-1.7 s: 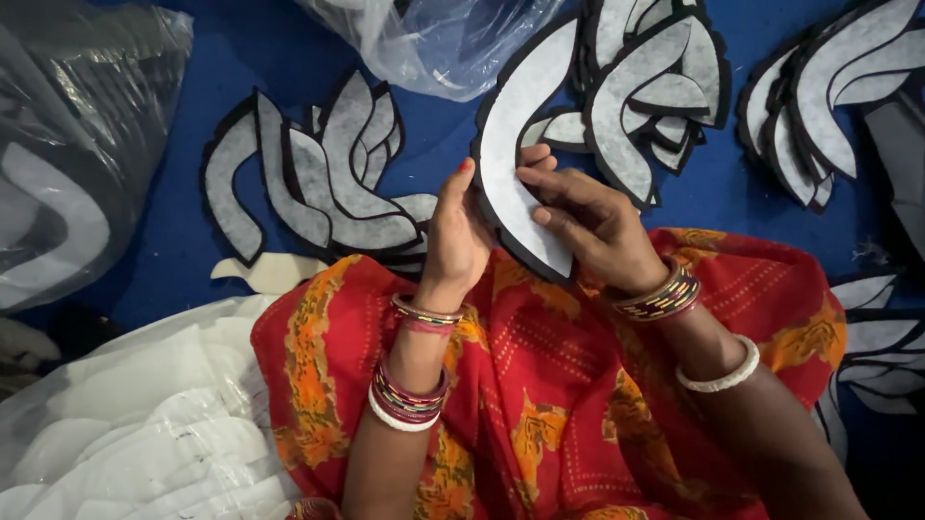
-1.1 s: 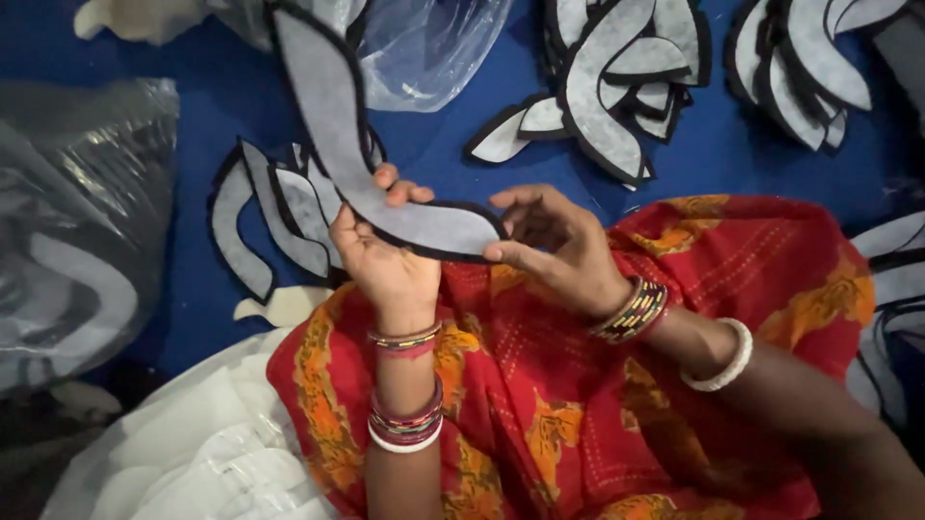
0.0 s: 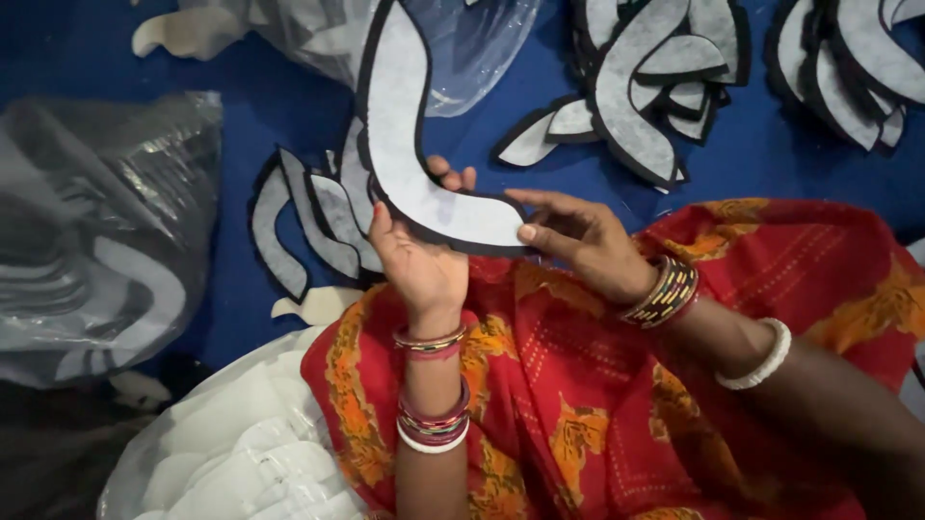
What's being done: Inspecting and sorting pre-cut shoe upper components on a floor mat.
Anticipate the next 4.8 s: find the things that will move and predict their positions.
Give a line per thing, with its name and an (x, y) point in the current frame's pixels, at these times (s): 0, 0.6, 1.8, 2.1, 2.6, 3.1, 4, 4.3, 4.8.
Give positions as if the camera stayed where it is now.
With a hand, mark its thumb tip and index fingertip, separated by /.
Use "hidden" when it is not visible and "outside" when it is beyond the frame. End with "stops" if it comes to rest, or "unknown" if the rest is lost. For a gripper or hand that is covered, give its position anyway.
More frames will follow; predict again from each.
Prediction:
curved black and grey shoe piece: (387, 195) (394, 201) (389, 209) (562, 194) (585, 212) (591, 224) (513, 173) (508, 182) (504, 182)
curved black and grey shoe piece: (400, 176) (408, 182) (402, 192) (563, 190) (587, 207) (596, 220) (531, 169) (526, 175) (637, 81)
left hand: (376, 205)/(411, 159) (376, 205)/(420, 159) (376, 215)/(412, 168) (551, 255)/(554, 189) (584, 251)/(600, 206) (587, 252)/(604, 198) (502, 231)/(498, 199) (490, 191)/(547, 174) (476, 185)/(531, 174)
right hand: (523, 235)/(506, 197) (519, 236)/(504, 198) (513, 249)/(499, 208) (658, 128)/(597, 105) (656, 142)/(621, 111) (635, 128)/(635, 99) (585, 132)/(624, 68) (591, 126)/(628, 74) (781, 35)/outside

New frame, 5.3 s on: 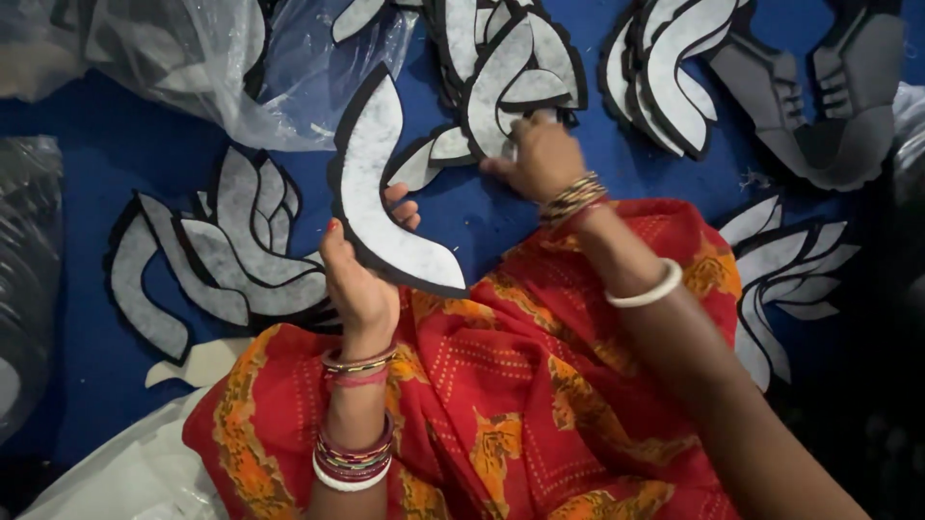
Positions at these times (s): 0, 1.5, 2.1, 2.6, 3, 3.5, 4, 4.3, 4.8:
curved black and grey shoe piece: (361, 205) (350, 214) (250, 256) (195, 231) (203, 229) (326, 170) (452, 217) (453, 225) (452, 229)
curved black and grey shoe piece: (484, 98) (283, 233) (238, 235) (198, 240) (205, 241) (315, 169) (421, 216) (419, 223) (397, 233)
left hand: (330, 219)/(375, 181) (326, 219)/(371, 181) (228, 252)/(255, 205) (229, 251)/(211, 211) (233, 251)/(226, 219) (314, 242)/(324, 180) (460, 257)/(455, 204) stops
right hand: (487, 167)/(514, 134) (410, 235)/(394, 210) (398, 267)/(402, 228) (407, 311)/(405, 285) (416, 289)/(395, 269) (408, 229)/(395, 202) (482, 142)/(470, 133) (478, 136)/(480, 133) (474, 125)/(470, 115)

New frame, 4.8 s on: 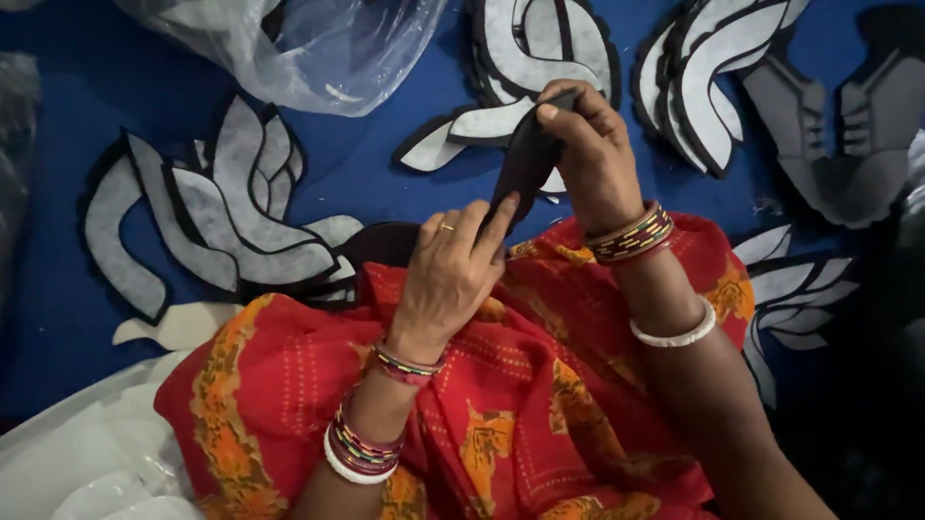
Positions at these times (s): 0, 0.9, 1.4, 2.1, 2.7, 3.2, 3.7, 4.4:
curved black and grey shoe piece: (499, 217) (487, 202) (474, 201) (491, 202) (436, 158) (406, 165) (391, 159) (389, 172)
curved black and grey shoe piece: (502, 214) (479, 203) (464, 203) (492, 203) (523, 134) (684, 71) (701, 72) (701, 72)
curved black and grey shoe piece: (513, 65) (513, 65) (513, 65) (513, 65) (513, 65) (513, 65) (502, 43) (404, 150)
left hand: (495, 246)/(511, 195) (403, 191)/(386, 134) (402, 185)/(395, 155) (499, 241)/(419, 153) (429, 191)/(423, 217) (377, 172)/(403, 143) (357, 176)/(397, 146) (364, 181)/(411, 146)
right hand: (548, 110)/(543, 98) (578, 90)/(566, 80) (560, 99)/(544, 92) (540, 117)/(531, 106) (550, 113)/(545, 122) (687, 45)/(713, 24) (545, 100)/(543, 90) (455, 207)/(434, 173)

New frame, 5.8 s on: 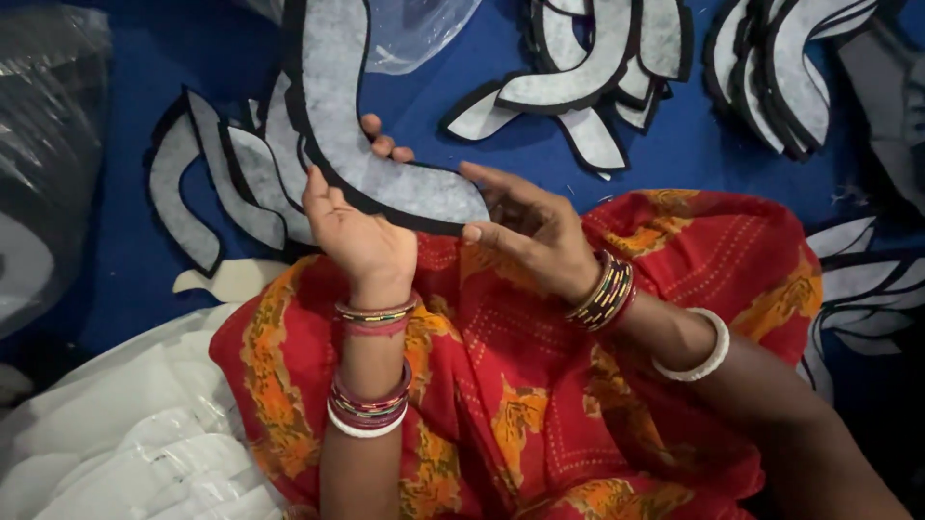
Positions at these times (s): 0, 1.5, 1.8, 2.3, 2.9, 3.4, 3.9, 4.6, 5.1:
curved black and grey shoe piece: (325, 173) (357, 189) (554, 184) (546, 194) (538, 193) (549, 192) (552, 193) (557, 196) (549, 190)
curved black and grey shoe piece: (344, 152) (359, 177) (573, 186) (547, 197) (526, 197) (544, 193) (552, 193) (546, 197) (534, 189)
left hand: (311, 165)/(343, 119) (326, 180)/(377, 144) (556, 239)/(575, 177) (549, 226)/(573, 164) (536, 222)/(566, 170) (549, 230)/(576, 176) (551, 231)/(580, 177) (538, 209)/(556, 161) (545, 219)/(528, 155)
right hand: (471, 235)/(466, 168) (465, 218)/(449, 175) (632, 110)/(577, 74) (618, 109)/(605, 71) (602, 96)/(599, 81) (604, 90)/(606, 82) (602, 89)/(602, 88) (613, 78)/(607, 68) (615, 77)/(610, 64)

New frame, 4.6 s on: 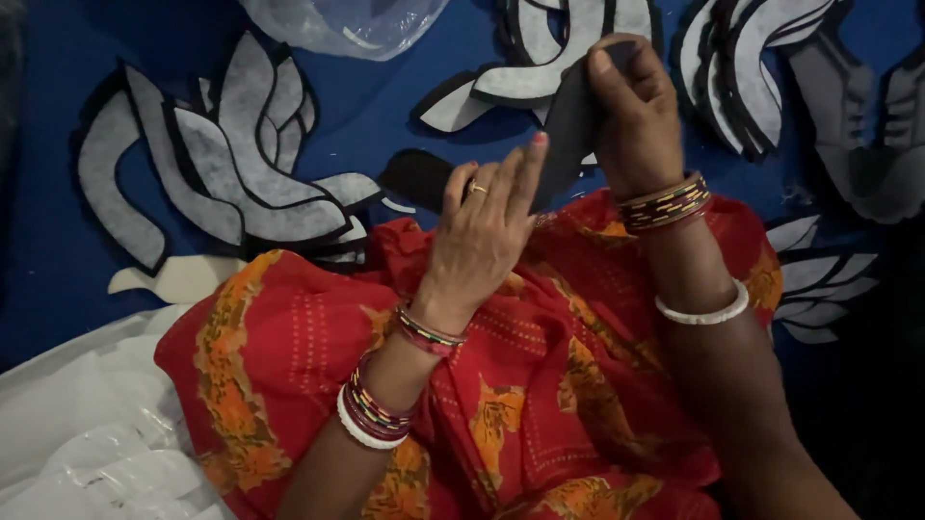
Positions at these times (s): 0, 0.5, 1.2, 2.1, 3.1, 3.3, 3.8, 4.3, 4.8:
curved black and grey shoe piece: (542, 181) (533, 175) (536, 203) (536, 183) (347, 130) (346, 125) (351, 124) (361, 123) (266, 119)
curved black and grey shoe piece: (545, 178) (532, 169) (548, 198) (552, 179) (372, 105) (371, 98) (377, 102) (390, 101) (308, 89)
left hand: (519, 194)/(546, 143) (524, 206)/(515, 138) (548, 233)/(533, 146) (551, 214)/(560, 147) (312, 119)/(371, 77) (318, 115)/(375, 75) (306, 117)/(381, 77) (331, 123)/(389, 84) (251, 125)/(295, 80)
right hand: (601, 62)/(594, 53) (604, 61)/(598, 48) (587, 65)/(586, 55) (566, 63)/(566, 59) (447, 175)/(455, 154) (448, 174)/(457, 153) (443, 181)/(460, 162) (438, 178)/(461, 170) (443, 209)/(435, 148)

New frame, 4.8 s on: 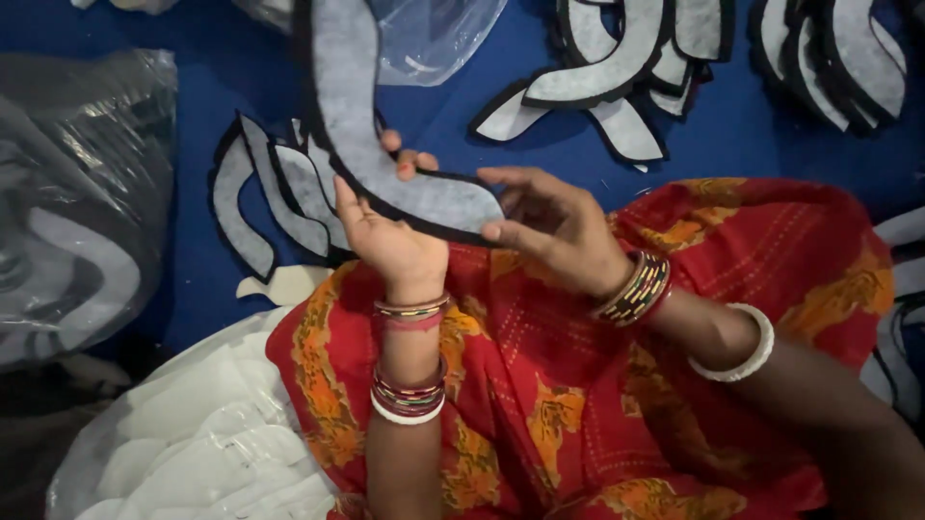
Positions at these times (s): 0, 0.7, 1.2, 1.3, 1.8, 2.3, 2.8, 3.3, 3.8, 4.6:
curved black and grey shoe piece: (343, 170) (337, 164) (343, 164) (343, 164) (382, 147) (396, 158) (402, 157) (390, 154) (500, 184) (411, 165)
curved black and grey shoe piece: (357, 152) (348, 145) (360, 145) (361, 149) (486, 44) (891, 13) stops
curved black and grey shoe piece: (624, 65) (624, 65) (624, 65) (624, 65) (624, 65) (624, 65) (619, 41) (728, 22) (518, 189) (422, 149)
left hand: (335, 175)/(365, 134) (335, 175)/(356, 145) (335, 175)/(367, 130) (338, 178)/(368, 133) (361, 169)/(394, 121) (367, 177)/(405, 127) (370, 180)/(416, 137) (354, 173)/(401, 129) (481, 200)/(486, 165) (387, 171)/(435, 118)
right hand: (492, 232)/(485, 176) (493, 235)/(487, 196) (491, 220)/(484, 166) (484, 228)/(484, 166) (612, 116)/(617, 103) (669, 70)/(696, 68) (612, 80)/(617, 86) (810, 25)/outside (541, 120)/(533, 124) (479, 201)/(490, 176)

